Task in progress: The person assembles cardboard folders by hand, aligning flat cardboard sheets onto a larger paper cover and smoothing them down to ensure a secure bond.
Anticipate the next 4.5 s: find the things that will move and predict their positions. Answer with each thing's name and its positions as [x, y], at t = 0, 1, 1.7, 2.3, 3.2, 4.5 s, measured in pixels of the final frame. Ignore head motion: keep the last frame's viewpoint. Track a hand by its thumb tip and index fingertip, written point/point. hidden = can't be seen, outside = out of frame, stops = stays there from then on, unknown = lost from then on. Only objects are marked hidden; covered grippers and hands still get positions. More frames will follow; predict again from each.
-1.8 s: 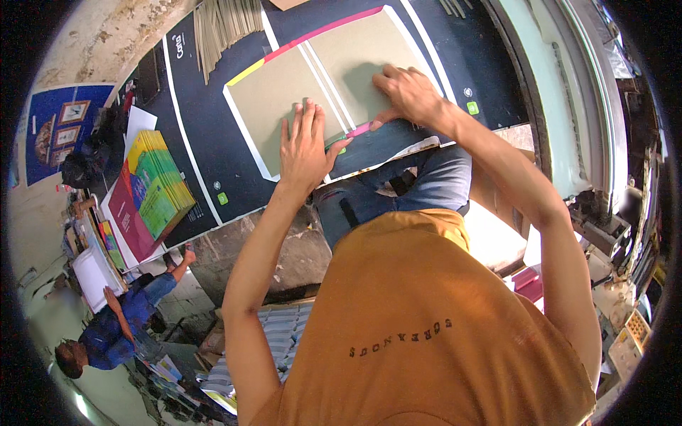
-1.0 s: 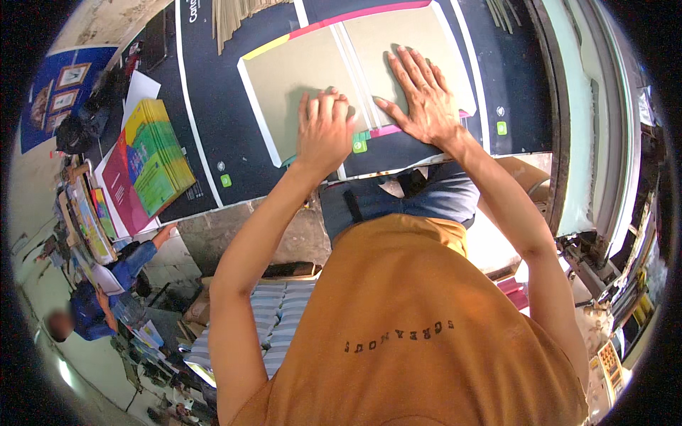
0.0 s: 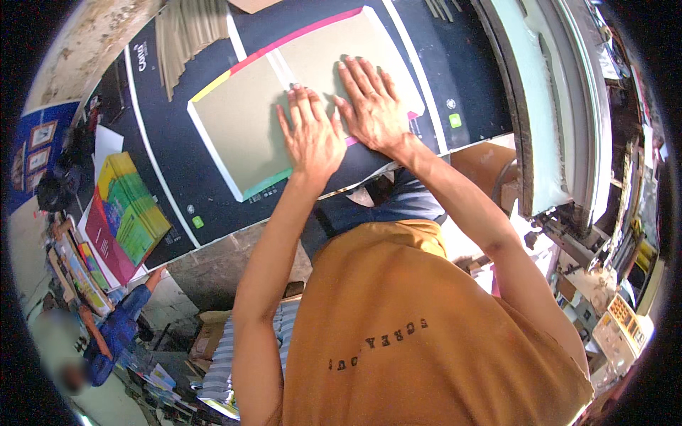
cardboard folder with colorful printed cover: [302, 100] [304, 103] [304, 100] [298, 101] [302, 108] [319, 131]
left hand: [335, 115]/[309, 90] [306, 127]/[278, 104] [272, 137]/[256, 117] [336, 95]/[288, 78] [258, 212]/[227, 201] [217, 155]/[215, 157]
right hand: [338, 102]/[343, 67] [306, 121]/[322, 76] [352, 90]/[354, 59] [308, 31]/outside [345, 62]/[353, 10] [269, 60]/[264, 42]

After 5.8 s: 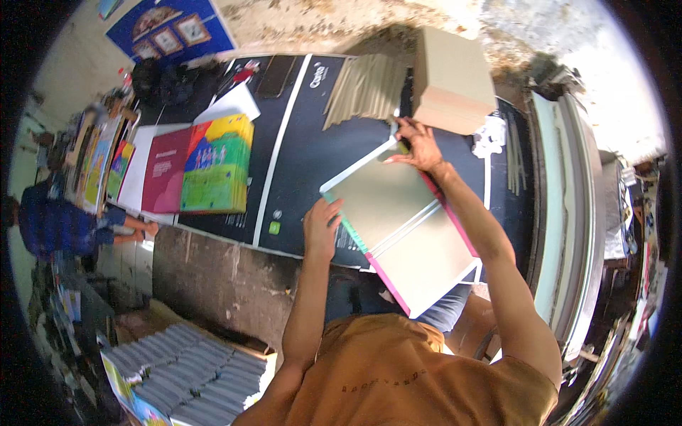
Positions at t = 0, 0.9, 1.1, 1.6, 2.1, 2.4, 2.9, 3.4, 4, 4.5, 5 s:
left hand: [323, 200]/[315, 196] [320, 193]/[336, 183] [319, 192]/[335, 182] [319, 192]/[336, 183] [379, 178]/[353, 166] [393, 189]/[373, 169] [387, 196]/[361, 170] [324, 204]/[323, 190] [336, 220]/[329, 204] [385, 190]/[361, 162] [372, 202]/[351, 182]
right hand: [388, 162]/[401, 139] [393, 165]/[406, 140] [393, 164]/[405, 139] [393, 164]/[406, 140] [391, 164]/[401, 133] [387, 162]/[388, 125] [393, 172]/[387, 148] [391, 167]/[385, 145] stops

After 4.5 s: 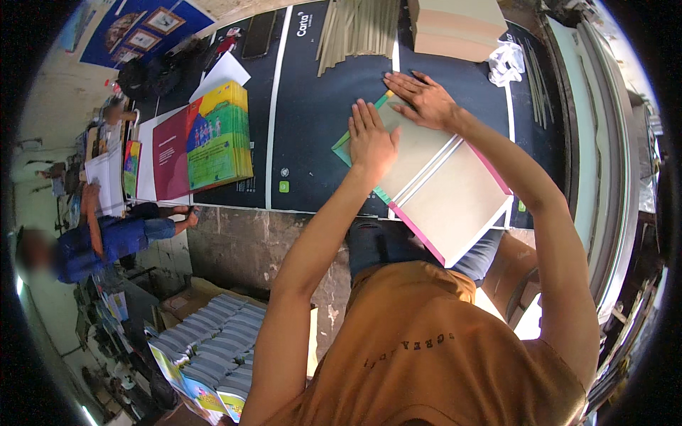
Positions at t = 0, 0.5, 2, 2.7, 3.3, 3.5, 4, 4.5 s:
cardboard folder with colorful printed cover: [424, 171] [422, 176] [423, 176] [408, 183] stops
left hand: [397, 130]/[366, 104] [384, 145]/[357, 127] [275, 115]/[280, 102] [367, 178]/[346, 177] [387, 138]/[355, 109] [390, 138]/[362, 104] [358, 101]/[353, 101] [358, 102]/[353, 100]
right hand: [397, 107]/[387, 77] [390, 110]/[387, 80] [415, 148]/[424, 123] [403, 176]/[413, 146] [425, 133]/[463, 111] [428, 134]/[465, 111] [451, 125]/[463, 110] [445, 120]/[464, 108]

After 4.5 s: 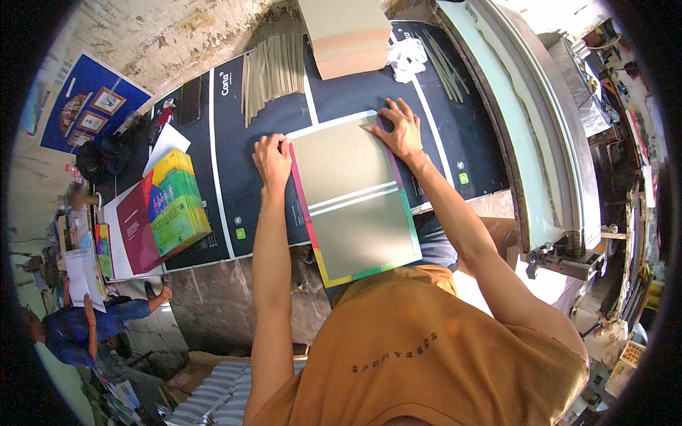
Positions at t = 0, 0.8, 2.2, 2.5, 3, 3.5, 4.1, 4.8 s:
cardboard folder with colorful printed cover: [354, 198] [370, 214] [374, 219] [373, 219] [377, 218] [379, 213] [349, 147] [348, 157]
left hand: [287, 139]/[283, 139] [336, 147]/[315, 146] [343, 182]/[324, 160] [358, 174]/[336, 146] [331, 128]/[313, 110] [337, 136]/[331, 121] [254, 212]/[253, 180] [322, 179]/[297, 162]
right hand: [367, 130]/[382, 114] [360, 143]/[382, 115] [352, 162]/[354, 138] [355, 161]/[360, 131] [376, 152]/[381, 132] [455, 250]/[450, 242] [452, 185]/[442, 162] [317, 144]/[329, 116]

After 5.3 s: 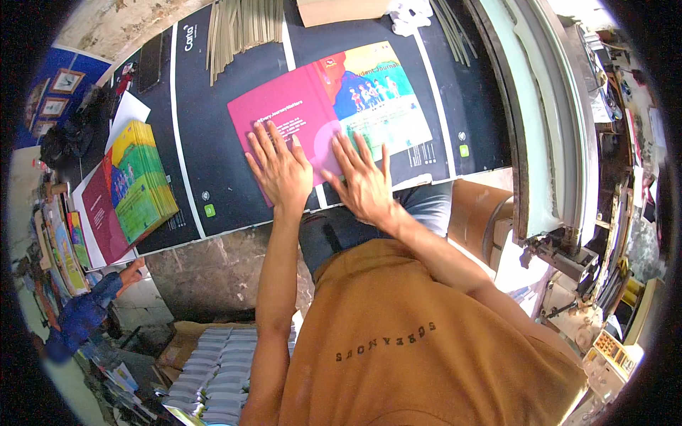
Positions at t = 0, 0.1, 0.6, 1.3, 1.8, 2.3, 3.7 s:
cardboard folder with colorful printed cover: [332, 118] [332, 118] [332, 118] [332, 118] [332, 118] [332, 116] [322, 146]
left hand: [295, 141]/[268, 123] [295, 138]/[268, 120] [292, 141]/[266, 122] [292, 146]/[260, 128] [293, 146]/[262, 129] [239, 166]/[234, 137] [248, 205]/[253, 207]
right hand: [326, 173]/[336, 137] [334, 192]/[343, 155] [341, 200]/[347, 165] [353, 174]/[361, 138] [297, 88]/[315, 56] [289, 108]/[310, 65] [390, 102]/[401, 110]

